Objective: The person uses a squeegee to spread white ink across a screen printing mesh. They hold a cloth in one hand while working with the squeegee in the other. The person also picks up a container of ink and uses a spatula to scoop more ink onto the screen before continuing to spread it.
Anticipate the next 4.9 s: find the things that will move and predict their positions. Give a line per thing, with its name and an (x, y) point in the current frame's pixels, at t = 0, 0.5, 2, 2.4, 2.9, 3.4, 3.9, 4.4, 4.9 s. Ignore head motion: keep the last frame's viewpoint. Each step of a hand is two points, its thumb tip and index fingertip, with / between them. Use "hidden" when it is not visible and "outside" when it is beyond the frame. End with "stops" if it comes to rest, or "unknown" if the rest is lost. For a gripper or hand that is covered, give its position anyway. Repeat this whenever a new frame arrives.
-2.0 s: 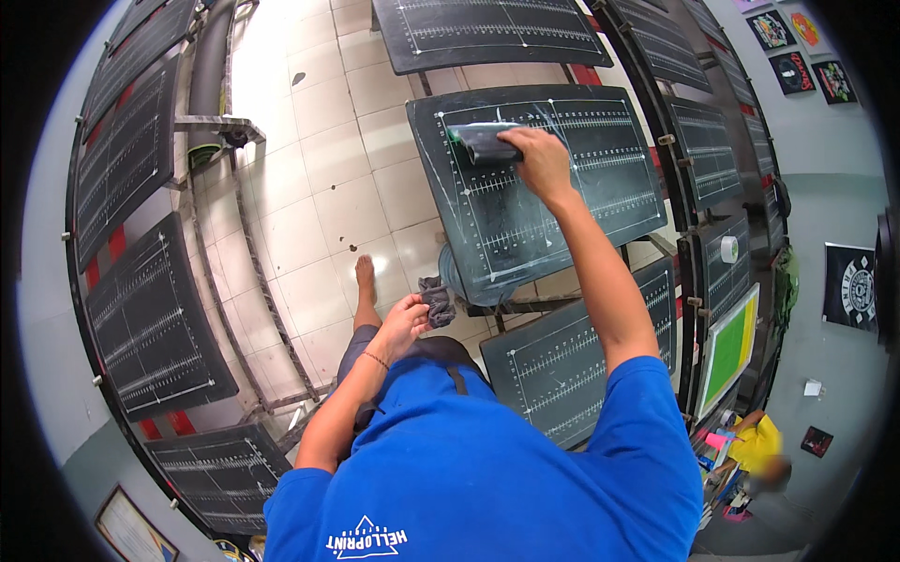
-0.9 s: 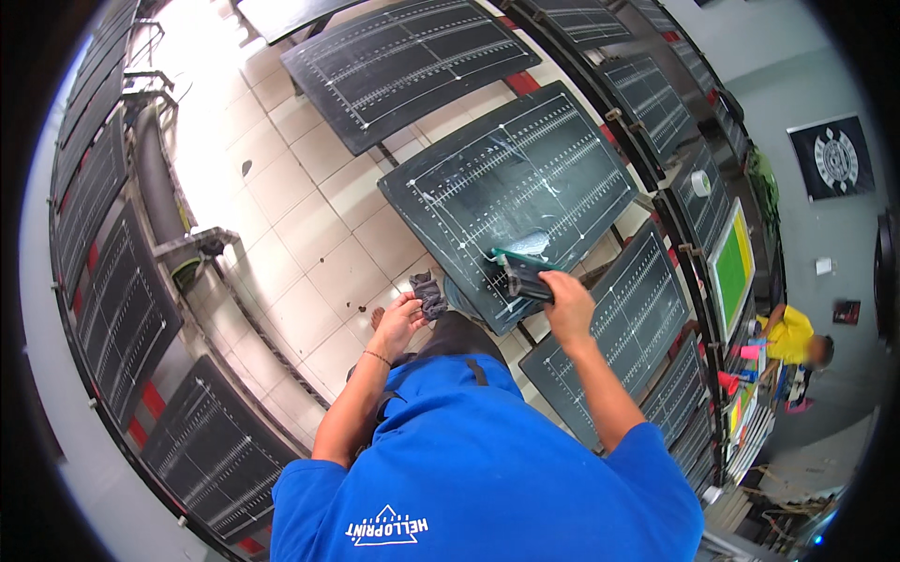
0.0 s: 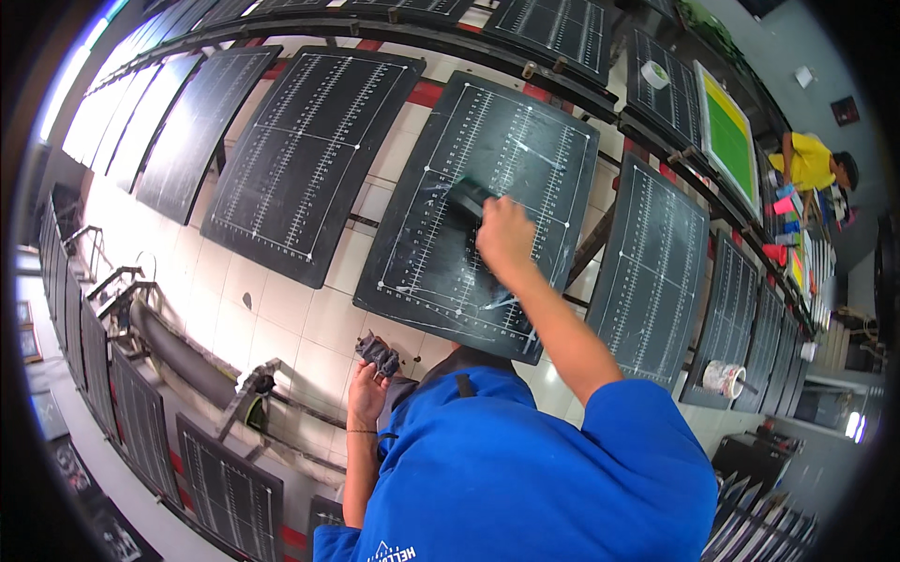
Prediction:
black squeegee with green blade: (472, 201) (424, 306) (468, 148) (476, 228) (519, 218) (662, 244) (673, 249) (663, 292) (594, 292)
crumpled gray cloth: (377, 354) (334, 332) (325, 343) (326, 322) (332, 330) (336, 350) (332, 350) (328, 343) (342, 348)
left hand: (371, 362)/(370, 355) (326, 341)/(328, 333) (319, 353)/(316, 346) (318, 333)/(317, 325) (326, 342)/(323, 333) (329, 357)/(328, 351) (325, 356)/(322, 352) (320, 350)/(319, 345) (335, 355)/(337, 348)
right hand: (491, 220)/(493, 213) (447, 326)/(439, 302) (490, 161)/(482, 147) (500, 238)/(499, 225) (536, 225)/(525, 220) (671, 253)/(668, 253) (679, 260)/(691, 253) (656, 316)/(667, 303) (602, 322)/(613, 308)

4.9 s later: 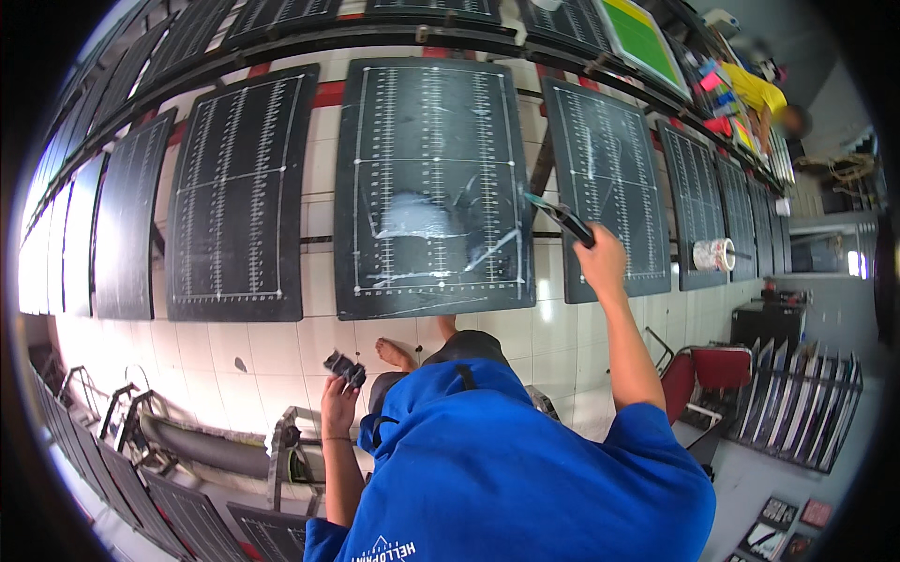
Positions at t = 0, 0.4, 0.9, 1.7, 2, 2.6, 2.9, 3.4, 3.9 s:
black squeegee with green blade: (560, 218) (398, 191) (404, 280) (581, 172) (640, 207) (651, 206) (658, 243) (632, 218) (459, 75)
crumpled gray cloth: (345, 370) (392, 337) (412, 322) (403, 334) (393, 341) (377, 344) (371, 343) (368, 354) (392, 363)
left hand: (340, 379)/(340, 372) (383, 347)/(385, 339) (404, 326)/(404, 322) (397, 340)/(403, 329) (387, 349)/(391, 341) (372, 352)/(373, 345) (365, 353)/(371, 345) (362, 363)/(363, 357) (389, 373)/(384, 370)
right hand: (579, 243)/(585, 227) (431, 194)/(417, 181) (437, 280)/(425, 269) (595, 182)/(592, 178) (646, 209)/(643, 211) (659, 217)/(665, 216) (665, 252)/(669, 252) (640, 236)/(647, 233) (485, 80)/(476, 70)

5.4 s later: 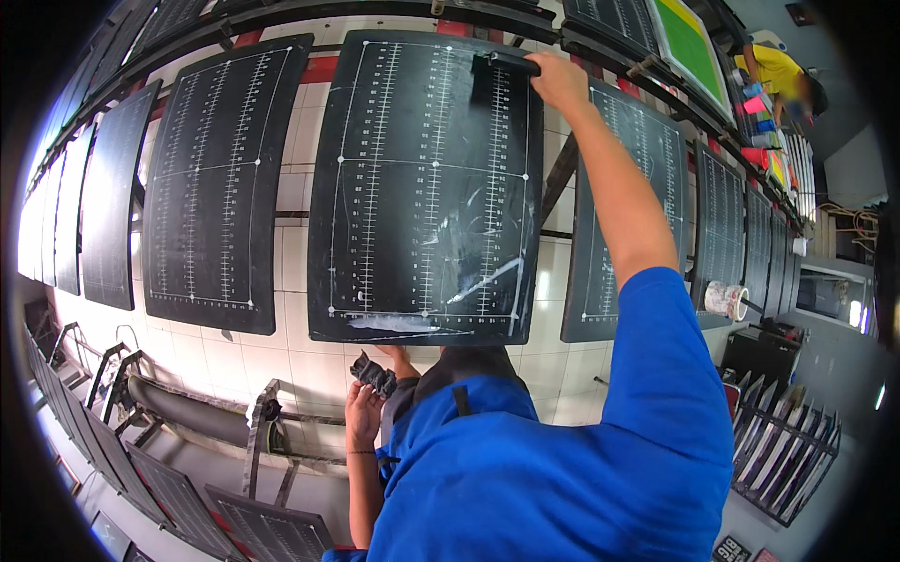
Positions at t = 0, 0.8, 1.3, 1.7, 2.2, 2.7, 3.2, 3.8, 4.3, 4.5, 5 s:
black squeegee with green blade: (505, 67) (462, 295) (345, 223) (439, 192) (656, 128) (655, 136) (339, 265) (370, 308) (485, 294) (474, 253) (499, 178)
crumpled gray cloth: (373, 374) (391, 354) (360, 343) (356, 349) (368, 372) (386, 372) (421, 346) (443, 337) (472, 336) (472, 343) (474, 346)
left hand: (369, 384)/(365, 380) (381, 360)/(383, 356) (355, 350)/(356, 345) (351, 357)/(349, 354) (364, 380)/(360, 376) (383, 383)/(377, 379) (419, 356)/(416, 353) (445, 348)/(440, 344) (471, 347)/(467, 343) (473, 353)/(470, 348) (474, 358)/(469, 354)
right hand: (536, 80)/(526, 62) (457, 328)/(477, 318) (353, 263)/(368, 255) (457, 195)/(455, 192) (654, 154)/(666, 141) (665, 154)/(671, 142) (373, 232)/(347, 237) (393, 281)/(371, 298) (495, 260)/(481, 273) (485, 226)/(467, 229) (525, 167)/(507, 163)

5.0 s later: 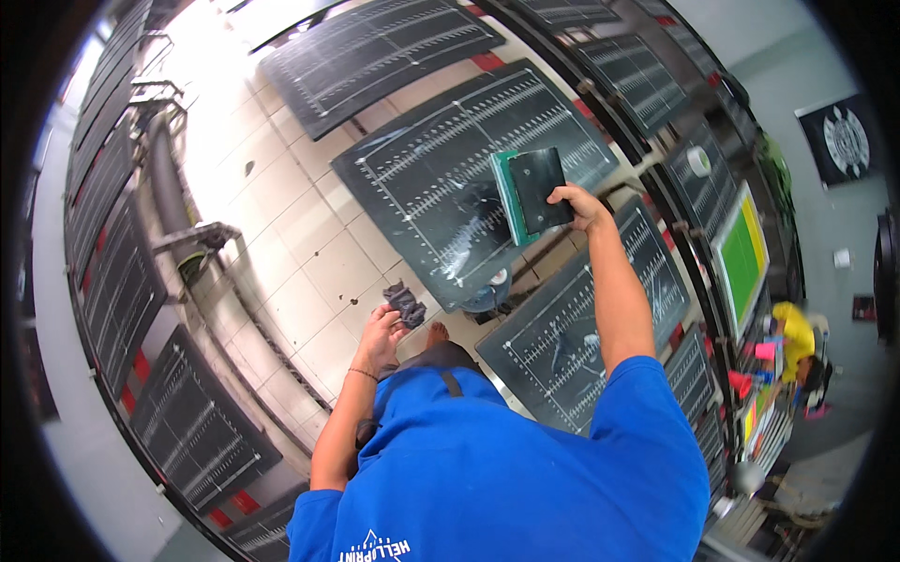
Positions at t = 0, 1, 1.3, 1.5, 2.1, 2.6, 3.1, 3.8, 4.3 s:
black squeegee with green blade: (532, 194) (652, 303) (630, 323) (646, 270) (437, 275) (479, 200) (541, 152) (482, 203) (589, 327)
crumpled gray cloth: (405, 305) (394, 311) (393, 317) (405, 316) (400, 301) (392, 295) (381, 274) (385, 263) (367, 263)
left hand: (396, 312)/(396, 307) (388, 317)/(389, 312) (385, 322)/(385, 317) (396, 321)/(396, 316) (389, 303)/(395, 299) (381, 292)/(384, 289) (372, 269)/(375, 267) (377, 257)/(383, 256) (358, 261)/(364, 259)
right hand: (553, 198)/(544, 191) (655, 326)/(664, 315) (631, 346)/(644, 333) (648, 293)/(655, 280) (446, 307)/(450, 280) (482, 230)/(485, 202) (557, 168)/(558, 155) (496, 215)/(497, 216) (590, 337)/(589, 336)

